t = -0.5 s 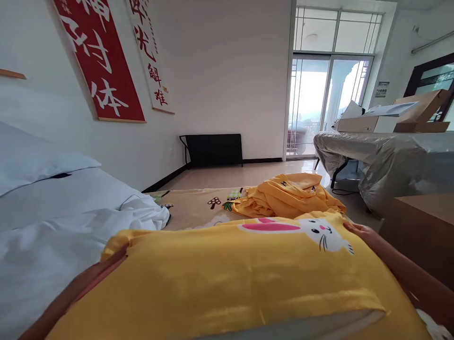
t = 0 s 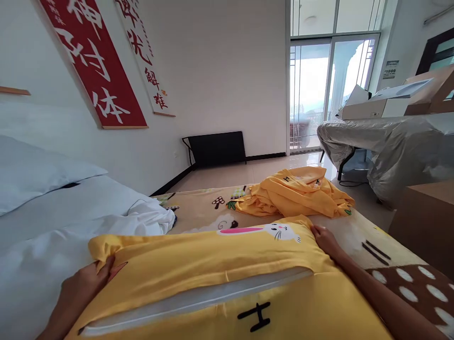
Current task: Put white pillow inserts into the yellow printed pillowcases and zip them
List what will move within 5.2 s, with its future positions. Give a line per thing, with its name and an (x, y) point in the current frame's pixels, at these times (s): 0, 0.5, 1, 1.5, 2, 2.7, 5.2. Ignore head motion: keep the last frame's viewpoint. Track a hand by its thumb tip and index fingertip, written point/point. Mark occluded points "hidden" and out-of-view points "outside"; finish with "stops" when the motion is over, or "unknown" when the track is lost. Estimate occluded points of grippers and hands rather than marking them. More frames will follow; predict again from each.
yellow rabbit-print pillowcase: (216, 283) (228, 285) (226, 272) (222, 278) (215, 291) (211, 295) (207, 289)
white pillow insert: (206, 297) (225, 278) (222, 289) (220, 292) (194, 303) (192, 299) (195, 298)
right hand: (311, 227)/(308, 233) (307, 224)/(306, 225) (260, 283)/(253, 249) (299, 245)/(291, 245) (310, 245)/(299, 236) (313, 235)/(305, 233) (311, 237)/(301, 224)

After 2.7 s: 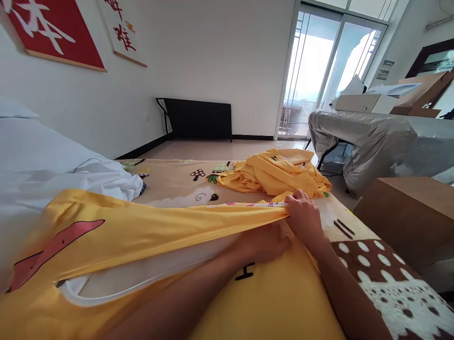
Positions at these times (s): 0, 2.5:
left hand: (287, 238)/(282, 235) (291, 216)/(294, 206)
right hand: (296, 211)/(288, 208) (294, 212)/(286, 199)

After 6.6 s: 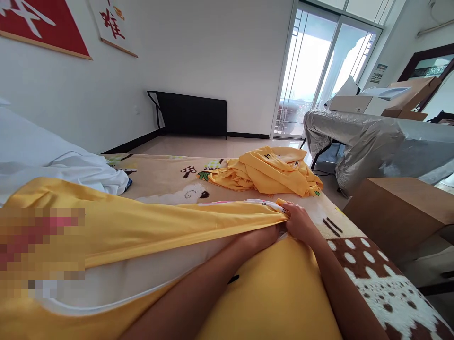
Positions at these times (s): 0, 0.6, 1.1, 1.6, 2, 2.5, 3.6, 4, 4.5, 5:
yellow rabbit-print pillowcase: (174, 260) (174, 256) (174, 255) (182, 252) (182, 252) (189, 248) (72, 295) (114, 285) (120, 323) (143, 283)
white pillow insert: (152, 269) (150, 271) (154, 272) (144, 282) (146, 280) (161, 275) hidden hidden hidden hidden
left hand: (285, 226)/(290, 219) (273, 216)/(278, 211) (279, 226)/(279, 231) (289, 247)/(289, 239) (289, 248)/(295, 244) (286, 249)/(294, 238) outside/(256, 312) (341, 286)/(323, 282) (439, 161)/(361, 135) (278, 177)/(237, 178)
right hand: (290, 221)/(276, 212) (277, 223)/(275, 215) (282, 209)/(284, 200) (285, 202)/(283, 204) (287, 199)/(287, 201) (289, 197)/(290, 203) (373, 102)/(351, 120) (386, 86)/(371, 111) (373, 101)/(354, 115) (361, 131)/(342, 136)

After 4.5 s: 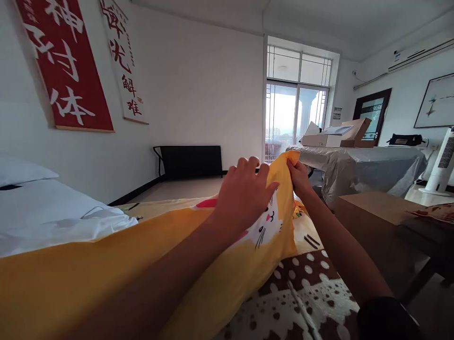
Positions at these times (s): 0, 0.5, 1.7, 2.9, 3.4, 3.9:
yellow rabbit-print pillowcase: (177, 269) (182, 260) (217, 240) (207, 232) (205, 238) (201, 245)
left hand: (275, 190)/(264, 183) (240, 203)/(225, 207) (304, 161)/(285, 162) (286, 147)/(266, 133) unknown
right hand: (286, 160)/(285, 165) (288, 173)/(284, 175) (292, 219)/(289, 230) (287, 225)/(289, 233) unknown

